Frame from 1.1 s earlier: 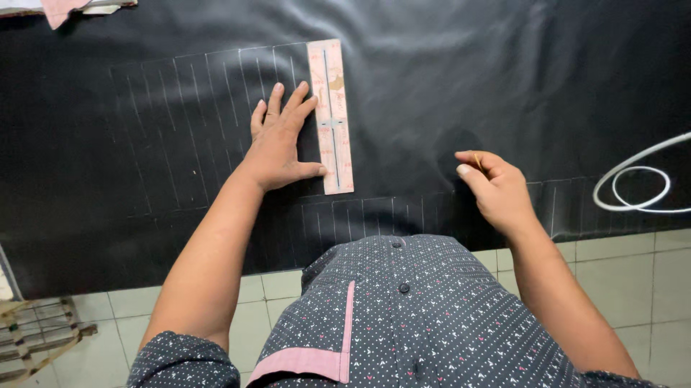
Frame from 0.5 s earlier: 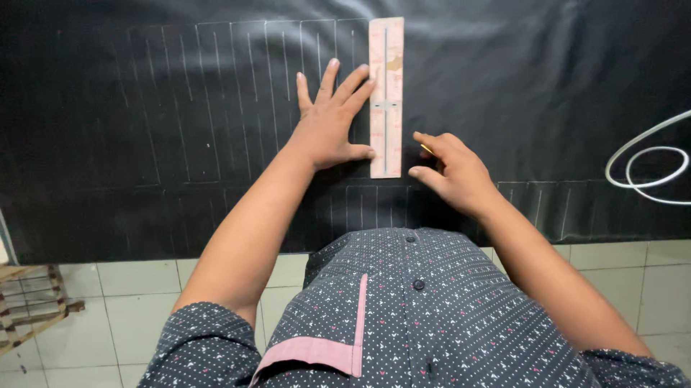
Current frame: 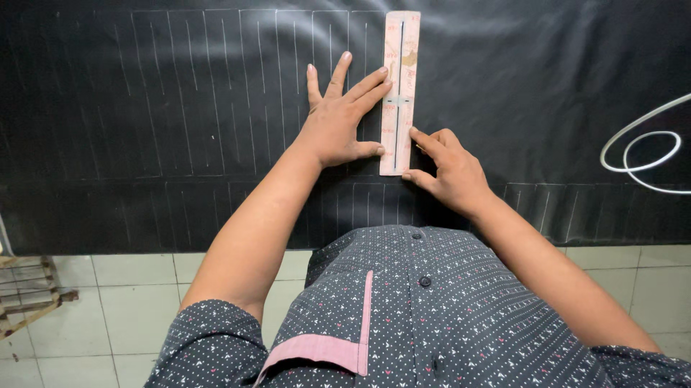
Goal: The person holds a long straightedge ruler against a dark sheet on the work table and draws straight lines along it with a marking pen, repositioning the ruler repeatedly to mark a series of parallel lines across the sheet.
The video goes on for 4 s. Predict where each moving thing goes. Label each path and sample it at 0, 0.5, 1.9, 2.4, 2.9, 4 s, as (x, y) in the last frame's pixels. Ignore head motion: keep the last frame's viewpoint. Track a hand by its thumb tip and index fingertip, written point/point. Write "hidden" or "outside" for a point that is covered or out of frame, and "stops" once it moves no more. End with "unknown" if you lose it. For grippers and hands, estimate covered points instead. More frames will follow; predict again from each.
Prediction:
thin gold marking pen: hidden hidden (427, 39) (427, 41) (427, 42) (416, 15)
left hand: (379, 158)/(389, 84) (377, 161)/(390, 88) (383, 153)/(393, 108) (384, 164)/(390, 110) (385, 163)/(392, 107) (383, 160)/(405, 66)
right hand: (406, 177)/(412, 129) (407, 178)/(411, 138) (412, 55)/(417, 9) (411, 56)/(417, 8) (412, 56)/(417, 11) (417, 4)/(420, 2)

